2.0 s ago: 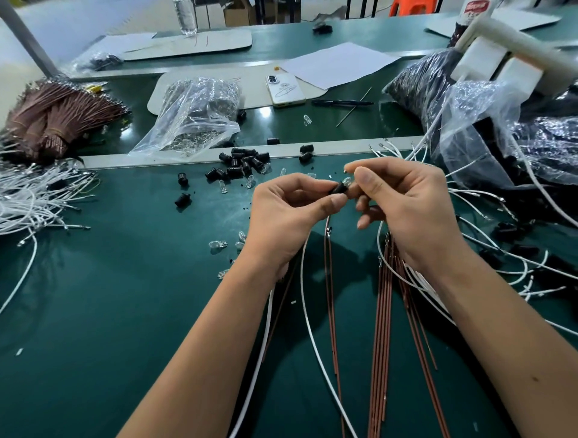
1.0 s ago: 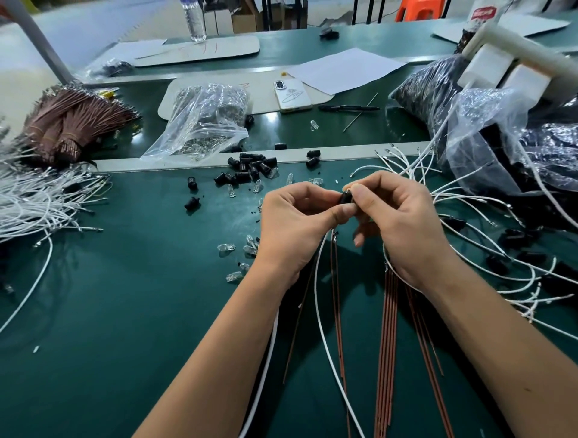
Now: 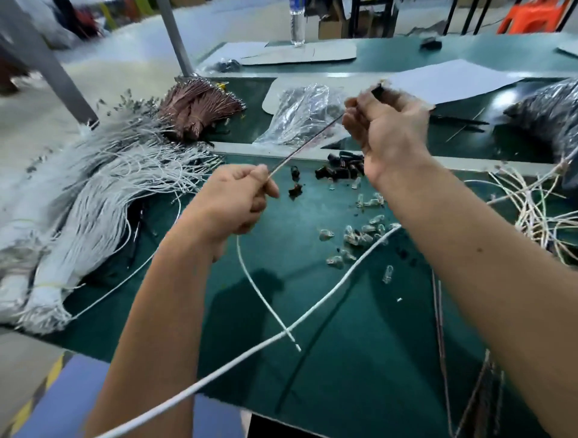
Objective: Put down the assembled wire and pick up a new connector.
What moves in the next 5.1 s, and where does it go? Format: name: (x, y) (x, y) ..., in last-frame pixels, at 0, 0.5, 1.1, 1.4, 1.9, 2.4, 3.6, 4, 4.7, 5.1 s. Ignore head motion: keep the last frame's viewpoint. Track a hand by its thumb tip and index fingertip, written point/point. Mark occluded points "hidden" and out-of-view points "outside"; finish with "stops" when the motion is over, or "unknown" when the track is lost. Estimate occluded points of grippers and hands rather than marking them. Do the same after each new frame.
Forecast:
black connector with white and brown wires attached: (266, 179) (241, 219) (269, 180) (248, 242) stops
small black connector: (474, 219) (474, 219) (474, 219) (474, 219) (474, 219) (466, 201) hidden hidden (440, 186) (441, 193)
brown wire with metal terminal: (443, 361) (443, 361) (443, 361) (443, 361) (443, 361) (443, 361) (469, 272) (451, 250) (484, 206) outside
left hand: (262, 172)/(272, 197) (244, 225)/(223, 230) (274, 202)/(256, 195) (403, 202)/(396, 203) (437, 192)/(421, 196) (452, 206)/(448, 193) (478, 224)/(462, 215) (455, 209)/(437, 201) (457, 193)/(440, 184) (448, 210)/(439, 201)
right hand: (360, 96)/(364, 96) (269, 182)/(277, 169) (307, 171)/(300, 172) (415, 184)/(408, 184) (509, 212)/(519, 201) (463, 204)/(471, 195) (512, 176)/(515, 182) (459, 217)/(479, 233) (473, 197)/(470, 204) (534, 170)/(538, 167)

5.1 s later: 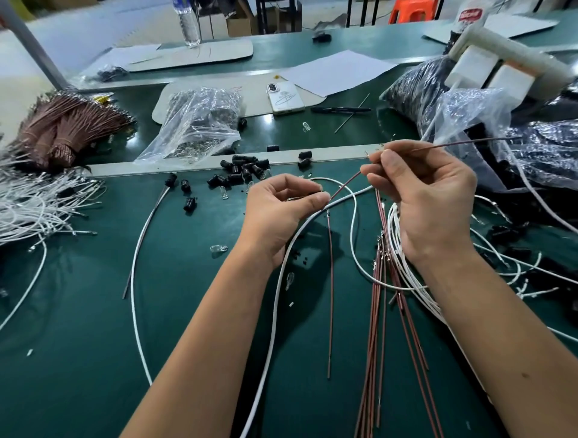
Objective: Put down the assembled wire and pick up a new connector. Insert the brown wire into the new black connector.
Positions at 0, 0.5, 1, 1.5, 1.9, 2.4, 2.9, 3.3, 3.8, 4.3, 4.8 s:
small black connector: (316, 188) (319, 196) (315, 192) (316, 196) (317, 195) (325, 197) (315, 201) (323, 190) hidden hidden hidden
brown wire with metal terminal: (420, 149) (427, 147) (426, 147) (422, 153) (415, 157) (421, 160) (391, 162) (385, 153) (354, 125) (290, 214) (282, 215)
left hand: (328, 203)/(318, 195) (330, 214)/(314, 195) (327, 210)/(310, 193) (326, 212)/(312, 196) (328, 209)/(314, 196) (333, 211)/(320, 197) (325, 212)/(312, 198) (324, 199)/(314, 189) (322, 179)/(314, 174) (284, 161)/(275, 160) (281, 168)/(279, 161)
right hand: (383, 155)/(385, 151) (397, 148)/(399, 147) (396, 150)/(398, 148) (382, 158)/(382, 157) (372, 162)/(375, 160) (350, 172)/(350, 178) (317, 187)/(320, 192) (333, 177)/(333, 186) (314, 193)/(315, 201) (307, 252)/(315, 260) (301, 234)/(318, 252)

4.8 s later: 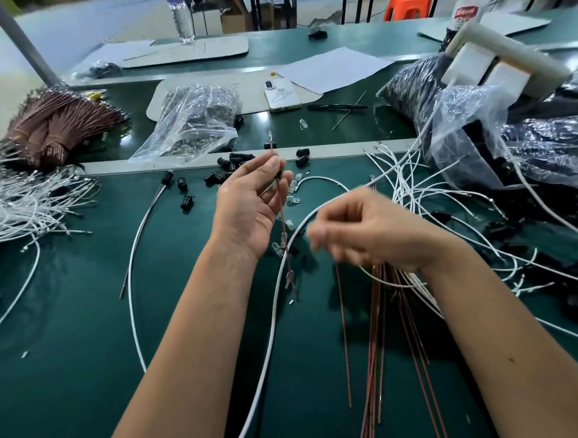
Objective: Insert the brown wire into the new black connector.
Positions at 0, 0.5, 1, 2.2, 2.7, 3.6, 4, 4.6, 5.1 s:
small black connector: hidden (279, 192) hidden (321, 182) (327, 186) (321, 184) (326, 188) (334, 187) (336, 187)
brown wire with metal terminal: (282, 212) (279, 235) (293, 253) (295, 233) (293, 238) (290, 241) (292, 237) stops
white wire with metal terminal: (347, 190) (345, 221) (356, 160) (399, 88) (392, 96) (386, 98) (382, 102) (378, 107) (377, 107)
left hand: (280, 165)/(278, 158) (288, 179)/(284, 179) (341, 200)/(337, 195) (321, 188)/(323, 174) (320, 193)/(325, 182) (312, 191)/(322, 180) (317, 195)/(328, 182) (325, 189)/(328, 185) (327, 190)/(330, 186)
right hand: (302, 231)/(319, 249) (340, 229)/(355, 239) (368, 151)/(362, 165) (351, 163)/(351, 162) (345, 170)/(349, 170) (352, 163)/(349, 176) (344, 168)/(345, 179) (346, 170)/(350, 182) (349, 169)/(352, 181)

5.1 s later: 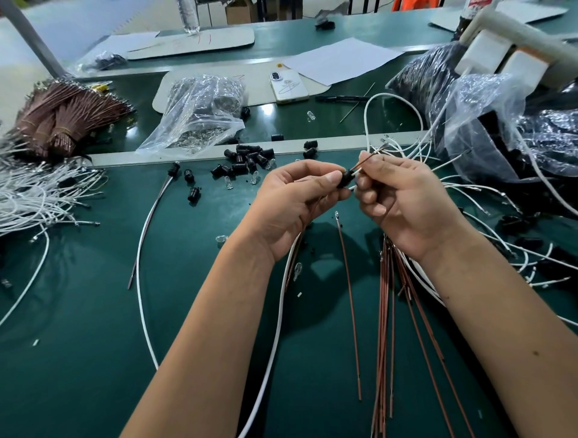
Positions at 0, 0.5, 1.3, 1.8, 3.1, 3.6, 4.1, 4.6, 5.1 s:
small black connector: (346, 179) (341, 177) (344, 176) (343, 173) (342, 170) (343, 173) (345, 178) (348, 174) (333, 174)
brown wire with metal terminal: (303, 230) (305, 226) (306, 230) (304, 220) (302, 225) (302, 230) (305, 230) (311, 221) (302, 225)
white wire with metal terminal: (392, 95) (400, 94) (401, 94) (409, 92) (408, 88) (407, 95) (407, 96) (403, 94) (418, 87)
left hand: (336, 182)/(340, 177) (334, 178)/(336, 176) (337, 182)/(338, 176) (334, 173)/(341, 174) (335, 177)/(336, 174) (336, 177)/(338, 176) (338, 180)/(340, 179) (340, 178)/(343, 179) (322, 179)/(331, 173)
right hand: (360, 160)/(363, 172) (358, 159)/(363, 169) (359, 155)/(364, 166) (361, 157)/(360, 163) (358, 161)/(358, 167) (350, 166)/(355, 172) (359, 160)/(361, 164) (361, 158)/(366, 167) (375, 147)/(377, 156)

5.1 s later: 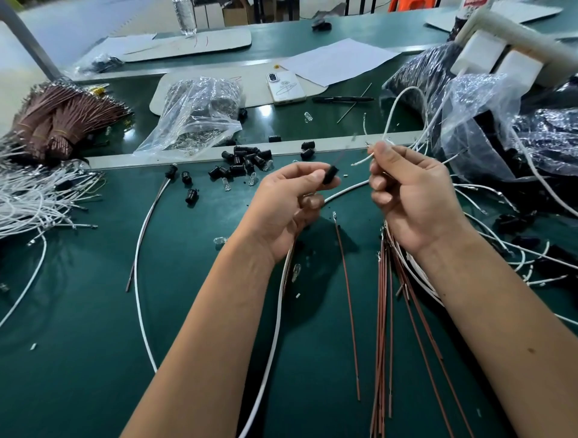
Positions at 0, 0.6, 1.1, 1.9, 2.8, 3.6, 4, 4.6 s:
small black connector: (330, 174) (308, 170) (308, 175) (330, 171) (339, 172) (337, 168) (338, 166) (343, 167)
brown wire with metal terminal: (300, 226) (307, 203) (306, 206) (315, 204) (313, 208) (311, 203) stops
white wire with metal terminal: (414, 88) (402, 94) (407, 99) (423, 88) (417, 91) stops
left hand: (320, 180)/(328, 174) (346, 174)/(341, 174) (342, 177)/(337, 183) (324, 173)/(347, 175) (328, 175)/(339, 172) (326, 174)/(335, 168) (327, 174)/(335, 167) (331, 173)/(338, 167)
right hand: (372, 147)/(373, 156) (363, 154)/(359, 162) (357, 154)/(360, 159) (361, 152)/(365, 152) (359, 154)/(362, 155) (352, 159)/(357, 162) stops

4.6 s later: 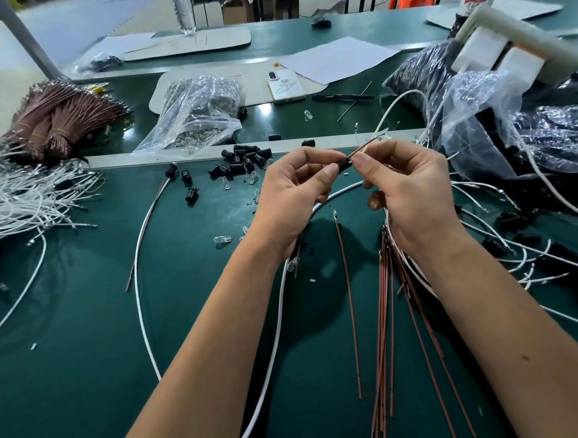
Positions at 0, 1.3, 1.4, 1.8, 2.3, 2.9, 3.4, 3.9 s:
small black connector: (343, 165) (350, 177) (349, 176) (340, 177) (343, 170) (345, 178) (296, 153) (329, 166)
brown wire with metal terminal: (314, 199) (330, 205) (328, 205) (313, 202) (313, 203) (310, 214) (284, 187) (315, 203)
white wire with metal terminal: (415, 91) (405, 98) (404, 99) (405, 99) (413, 95) (424, 88) (335, 151) (335, 151)
left hand: (331, 172)/(339, 166) (339, 178)/(345, 179) (339, 177)/(341, 178) (333, 176)/(333, 179) (337, 174)/(337, 174) (338, 185)/(340, 177) (294, 158)/(294, 151) (326, 174)/(335, 164)
right hand: (354, 158)/(361, 161) (359, 165)/(361, 176) (360, 165)/(361, 173) (349, 166)/(357, 175) (362, 147)/(361, 158) (386, 137)/(383, 147) (381, 160)/(381, 130) (380, 196)/(394, 200)

